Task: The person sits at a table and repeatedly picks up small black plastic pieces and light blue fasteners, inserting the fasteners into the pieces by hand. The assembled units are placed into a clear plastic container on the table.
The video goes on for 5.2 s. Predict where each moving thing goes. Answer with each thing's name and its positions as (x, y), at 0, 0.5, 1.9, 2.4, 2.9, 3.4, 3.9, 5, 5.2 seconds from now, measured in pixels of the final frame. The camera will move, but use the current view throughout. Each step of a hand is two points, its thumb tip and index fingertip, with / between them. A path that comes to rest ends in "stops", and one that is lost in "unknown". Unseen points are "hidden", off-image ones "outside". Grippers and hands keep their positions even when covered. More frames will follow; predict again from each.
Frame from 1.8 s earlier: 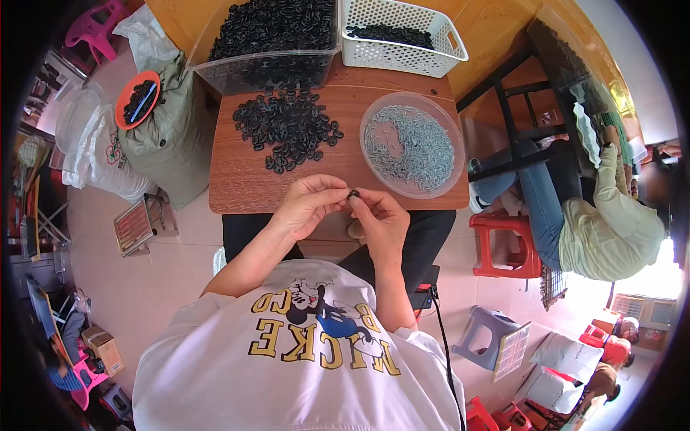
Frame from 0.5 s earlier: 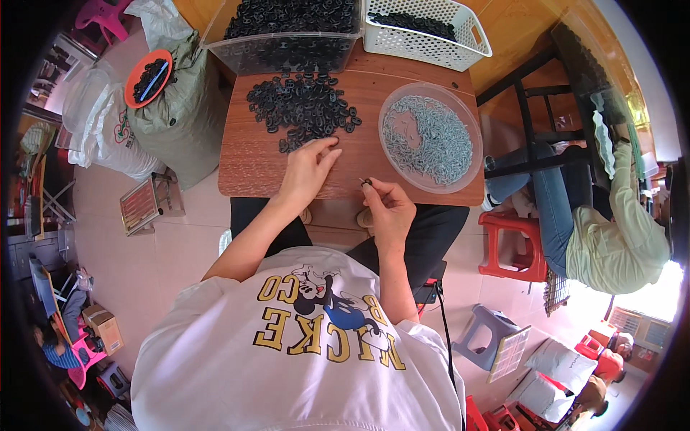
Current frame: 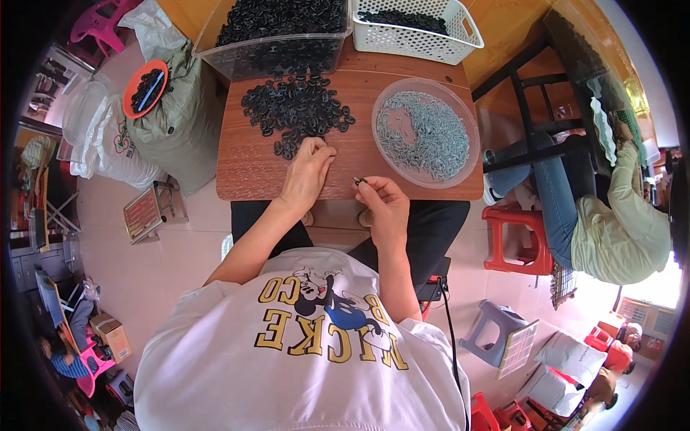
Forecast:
black oval plastic piece: (359, 182) (359, 178) (355, 182) (353, 187) (350, 162) hidden hidden hidden hidden
black oval plastic piece: hidden (346, 169) (355, 179) (352, 185) (350, 160) hidden hidden hidden hidden
left hand: (330, 158)/(330, 150) (336, 170)/(341, 164) (349, 189)/(354, 176) (345, 192)/(352, 181) (331, 180)/(335, 157) (301, 190)/(312, 184) (278, 174)/(286, 167) (283, 178)/(283, 167) (288, 178)/(284, 168)
right hand: (362, 186)/(363, 181) (362, 184)/(362, 176) (354, 193)/(358, 170) (352, 196)/(356, 176) (351, 169)/(351, 154) (353, 106)/(349, 98) (323, 153)/(328, 144) (294, 164)/(294, 158) (296, 167)/(296, 159)

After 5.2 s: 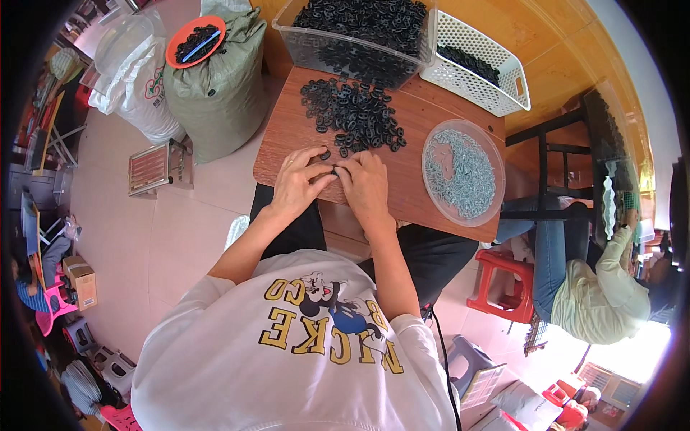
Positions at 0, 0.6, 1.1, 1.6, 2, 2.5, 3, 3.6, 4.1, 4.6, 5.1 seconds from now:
black oval plastic piece: hidden hidden (367, 166) (378, 181) (396, 224) (394, 227) (426, 222) (407, 202) (402, 207) (400, 206) (384, 216)
left hand: (330, 180)/(328, 169) (329, 183)/(333, 167) (328, 181)/(330, 166) (327, 175)/(331, 161) (413, 164)/(420, 157) (437, 159)/(438, 157) (435, 190)/(438, 188) (397, 193)/(401, 189) (395, 204)/(397, 199) (392, 201)/(395, 188) (378, 211)/(380, 199)
right hand: (341, 171)/(343, 164) (342, 186)/(342, 175) (350, 186)/(347, 177) (385, 184)/(382, 179) (401, 228)/(400, 218) (397, 231)/(397, 222) (430, 227)/(431, 220) (408, 207)/(409, 199) (402, 214)/(403, 207) (400, 213)/(402, 205) (386, 220)/(387, 214)

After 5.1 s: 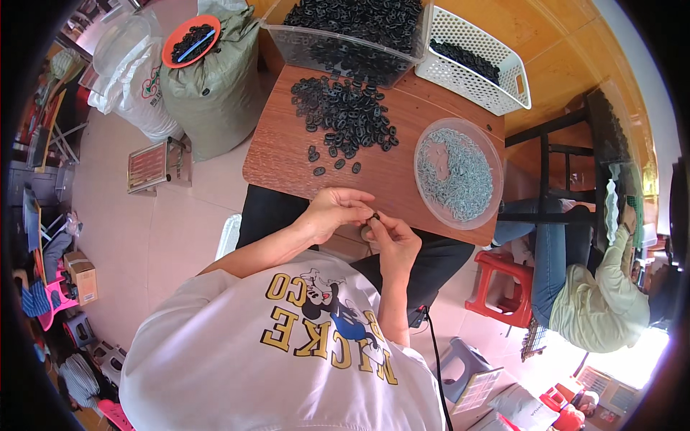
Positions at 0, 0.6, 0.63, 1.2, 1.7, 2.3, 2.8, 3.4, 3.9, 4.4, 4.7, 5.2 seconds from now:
black oval plastic piece: (374, 217) (378, 206) (379, 205) (393, 202) (389, 200) (386, 203) (384, 202) (375, 205) (376, 206) stops
black oval plastic piece: (356, 167) (360, 171) (361, 172) (381, 181) (377, 187) (380, 186) (375, 191) (373, 187) (379, 193) (381, 197) stops
small light blue fastener: hidden (374, 201) (375, 200) (390, 198) (389, 196) (386, 197) (383, 198) hidden hidden hidden hidden hidden
left hand: (367, 212)/(371, 199) (357, 178)/(360, 166) (357, 179)/(360, 166) (372, 186)/(377, 177) (368, 180)/(374, 176) (372, 184)/(381, 177) (368, 189)/(379, 185) (362, 186)/(367, 181) (365, 191)/(370, 187) (371, 206)/(377, 192) (369, 210)/(378, 192) (370, 211)/(380, 194)
right hand: (375, 221)/(377, 215) (381, 211)/(382, 204) (382, 210)/(382, 204) (394, 207)/(396, 201) (394, 204)/(396, 197) (388, 207)/(391, 200) (387, 209)/(390, 200) (380, 210)/(381, 203) (379, 210)/(381, 206) (382, 209)/(387, 196) (378, 213)/(386, 191) (378, 214)/(387, 194)

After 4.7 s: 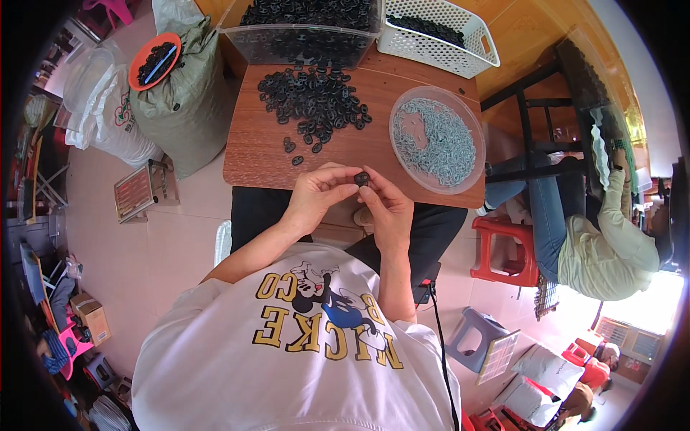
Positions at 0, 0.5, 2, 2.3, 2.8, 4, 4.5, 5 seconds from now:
left hand: (353, 190)/(359, 170) (353, 190)/(360, 172) (271, 165)/(274, 160) (266, 150)/(268, 147) (262, 151)/(263, 148) (410, 158)/(413, 154) (417, 169)/(420, 166) (416, 168)/(417, 165)
right hand: (362, 191)/(366, 168) (362, 192)/(368, 170) (331, 146)/(332, 142) (295, 158)/(298, 149) (278, 141)/(279, 136) (372, 229)/(367, 219) stops

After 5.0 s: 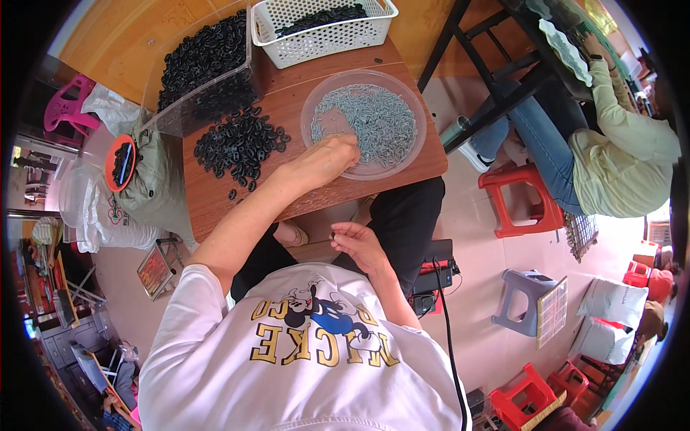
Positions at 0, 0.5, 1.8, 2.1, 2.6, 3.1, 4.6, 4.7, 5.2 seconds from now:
black oval plastic piece: (332, 234) (337, 197) (284, 194) (283, 197) (283, 198) (284, 202) stops
small light blue fastener: hidden (305, 188) (281, 198) (281, 201) (282, 202) hidden hidden hidden (280, 205)
left hand: (352, 162)/(353, 159) (297, 185)/(303, 177) (269, 195)/(271, 185) (270, 197)/(271, 186) (269, 199)/(271, 188) (273, 203)/(271, 192) (275, 204)/(277, 191) (278, 206)/(279, 192) (242, 198)/(243, 186)
right hand: (339, 236)/(334, 228) (342, 198)/(334, 188) (290, 198)/(288, 190) (288, 200)/(287, 194) (289, 202)/(288, 196) (289, 206)/(291, 201) (290, 206)/(291, 202) (292, 209)/(294, 205) (290, 206)/(290, 201)

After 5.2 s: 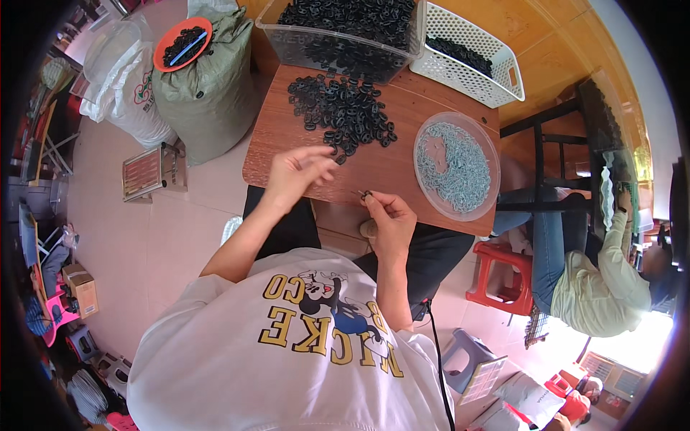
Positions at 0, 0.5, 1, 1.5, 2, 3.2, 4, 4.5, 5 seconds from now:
black oval plastic piece: (312, 151) (309, 147) (357, 172) (362, 177) (362, 177) (360, 190) (363, 175) (430, 98) hidden
black oval plastic piece: (367, 195) (366, 192) (362, 183) (368, 186) (364, 188) (360, 192) (363, 178) (430, 99) hidden
small light blue fastener: (360, 193) (362, 187) (361, 179) hidden hidden hidden hidden hidden hidden
left hand: (329, 165)/(332, 154) (311, 152)/(310, 144) (343, 173)/(349, 165) (348, 179)/(354, 170) (353, 182)/(357, 174) (351, 196)/(357, 184) (350, 181)/(357, 169) (319, 168)/(324, 162) (320, 171)/(327, 166)
right hand: (370, 199)/(371, 194) (370, 196)/(370, 187) (367, 187)/(367, 178) (372, 188)/(373, 185) (368, 191)/(368, 190) (361, 200)/(365, 182) (363, 185)/(366, 167) (434, 108)/(438, 94) (385, 108)/(386, 99)

